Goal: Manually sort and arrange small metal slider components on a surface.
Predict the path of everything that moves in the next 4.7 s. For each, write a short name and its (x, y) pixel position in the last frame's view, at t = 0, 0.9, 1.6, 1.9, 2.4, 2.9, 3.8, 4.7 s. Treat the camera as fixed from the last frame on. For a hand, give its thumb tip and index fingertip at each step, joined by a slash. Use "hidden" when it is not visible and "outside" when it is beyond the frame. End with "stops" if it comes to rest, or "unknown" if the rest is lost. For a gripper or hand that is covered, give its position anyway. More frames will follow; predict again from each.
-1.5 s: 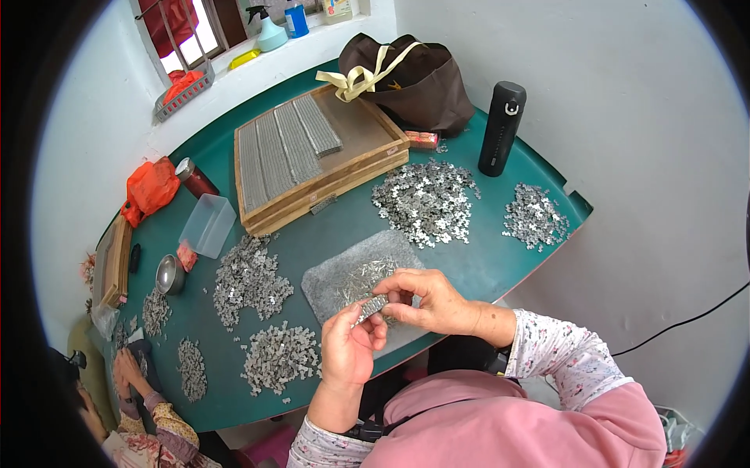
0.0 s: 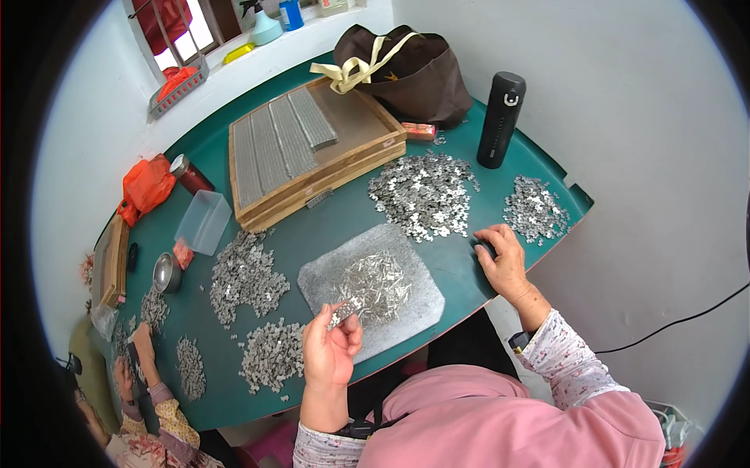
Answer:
long silver metal link band: (343, 311) (349, 312) (348, 311) (348, 310) (335, 301) (351, 304) (326, 233) (319, 205)
left hand: (321, 304)/(344, 304) (339, 314)/(350, 307) (343, 314)/(354, 307) (343, 312)/(353, 305) (342, 303)/(349, 293) (351, 306)/(358, 305) (323, 240)/(318, 241) (314, 218)/(303, 225)
right hand: (481, 249)/(481, 237) (480, 252)/(480, 241) (481, 251)/(480, 241) (481, 252)/(481, 242) (425, 257)/(417, 243) (362, 304)/(356, 294) (338, 229)/(338, 227) (343, 206)/(341, 199)

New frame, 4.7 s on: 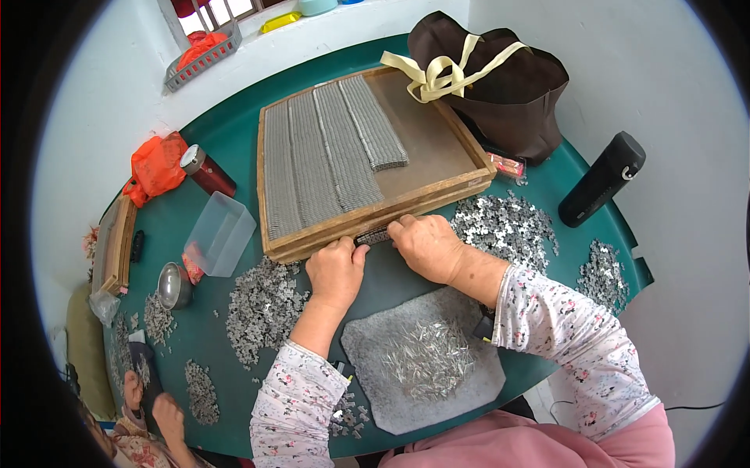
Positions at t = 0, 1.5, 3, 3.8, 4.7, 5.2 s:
short silver metal link band: hidden (314, 411) (299, 329) (310, 329) (256, 346) (266, 348)
left hand: (364, 249)/(349, 256) (310, 411)/(314, 410) (296, 328)/(297, 329) (311, 330)/(313, 331) (253, 346)/(254, 345) (265, 349)/(266, 347)
right hand: (403, 243)/(402, 235) (353, 396)/(348, 388) (313, 322)/(312, 321) (326, 329)/(321, 322) (329, 334)/(309, 330) (339, 320)/(329, 315)

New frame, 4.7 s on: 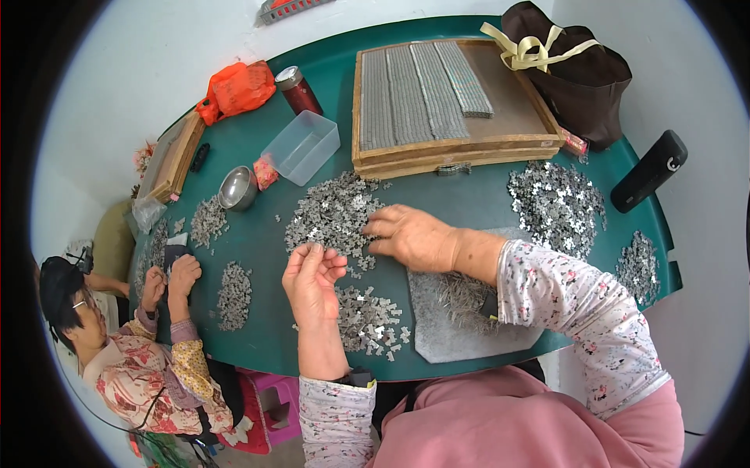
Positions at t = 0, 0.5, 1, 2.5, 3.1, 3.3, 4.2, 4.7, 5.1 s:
short silver metal link band: (319, 246) (329, 249) (351, 246) (371, 240) (358, 229) (356, 229) (342, 247) (333, 251) (341, 252)
left hand: (317, 244)/(317, 245) (328, 250)/(328, 249) (350, 249)/(353, 246) (370, 239)/(374, 240) (359, 227)/(362, 231) (357, 227)/(362, 231) (339, 245)/(344, 247) (330, 250)/(336, 251) (339, 251)/(344, 253)
right hand: (392, 252)/(373, 244) (406, 240)/(397, 234) (402, 238)/(406, 231) (423, 216)/(417, 208) (407, 230)/(405, 225) (398, 264)/(394, 259) (419, 226)/(416, 223) (377, 270)/(374, 266) (382, 266)/(375, 257)

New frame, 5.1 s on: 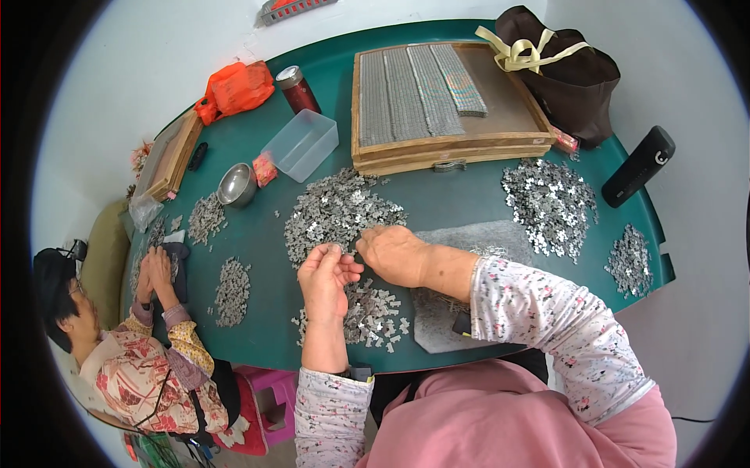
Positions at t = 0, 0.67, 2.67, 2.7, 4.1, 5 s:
short silver metal link band: (337, 246) (410, 241) (399, 258) (397, 259) (412, 243) (348, 257)
left hand: (335, 245)/(340, 247) (408, 241)/(411, 244) (401, 258)/(408, 259) (400, 258)/(407, 259) (412, 241)/(418, 240) (344, 256)/(352, 256)
right hand: (377, 260)/(371, 252) (470, 224)/(466, 221) (409, 221)/(411, 210) (409, 220)/(410, 208) (463, 239)/(466, 235) (383, 252)/(385, 246)

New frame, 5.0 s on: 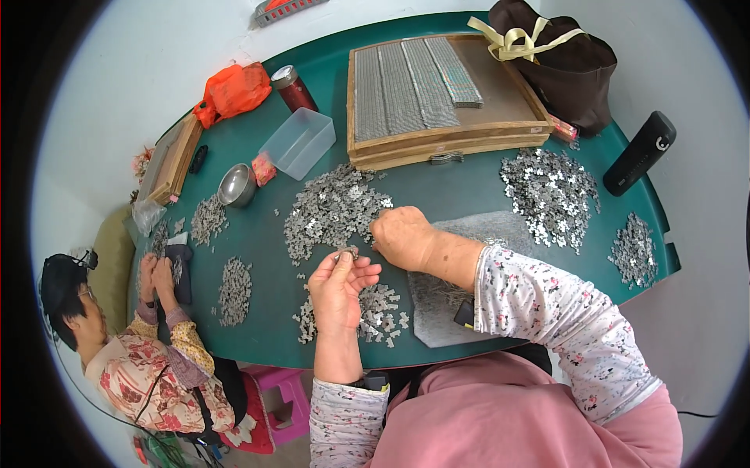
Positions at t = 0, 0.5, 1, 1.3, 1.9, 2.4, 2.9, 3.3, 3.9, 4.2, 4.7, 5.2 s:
short silver metal link band: (348, 252) (353, 255) (359, 250) (393, 236) (448, 241) (429, 230) (426, 239) (428, 241) (435, 245) stops
left hand: (344, 251)/(352, 251) (334, 253)/(357, 254) (358, 250)/(363, 249) (391, 237)/(398, 237) (450, 241)/(455, 245) (432, 228)/(439, 231) (432, 238)/(435, 239) (433, 240)/(437, 242) (443, 245)/(445, 242) stops
right hand: (384, 246)/(386, 240) (384, 246)/(380, 239) (388, 234)/(385, 227) (421, 240)/(414, 234) (467, 245)/(464, 233) (473, 224)/(470, 216) (466, 240)/(465, 234) (460, 242)/(460, 235) (460, 236)/(459, 235) (456, 236)/(453, 236) (456, 240)/(453, 238) (460, 249)/(460, 243)

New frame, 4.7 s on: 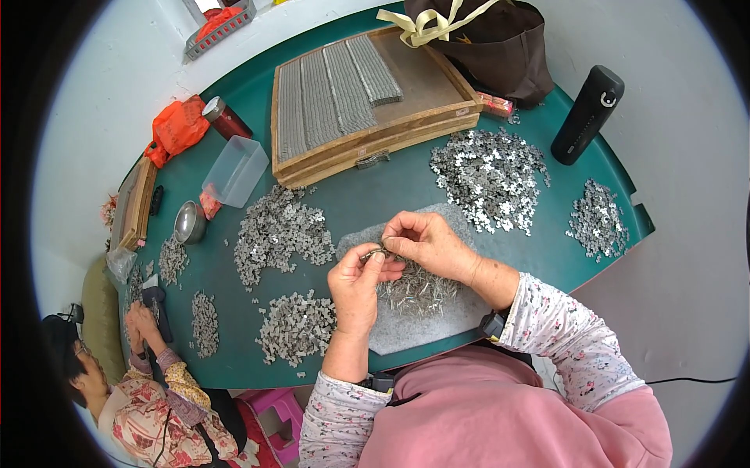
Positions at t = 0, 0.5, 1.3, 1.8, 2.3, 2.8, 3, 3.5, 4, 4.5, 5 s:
short silver metal link band: (373, 253) (371, 254) (375, 255) (378, 256) (379, 255) (379, 259) (382, 260) (388, 261) (390, 264) (391, 262) (387, 258)
left hand: (380, 253)/(383, 246) (377, 254)/(383, 248) (356, 257)/(380, 252) (379, 256)/(385, 254) (381, 256)/(386, 255) (385, 257)/(390, 256) (388, 261)/(394, 258) (394, 262)/(398, 257) (396, 264)/(403, 257) (399, 263)/(406, 260) (388, 255)/(401, 253)
right hand: (387, 243)/(386, 241) (391, 252)/(392, 246) (403, 251)/(403, 243) (394, 252)/(396, 249) (395, 255)/(397, 251) (428, 234)/(426, 229) (423, 238)/(422, 232) (401, 254)/(401, 252) (403, 255)/(405, 253) (408, 258)/(407, 253) (403, 265)/(392, 250)

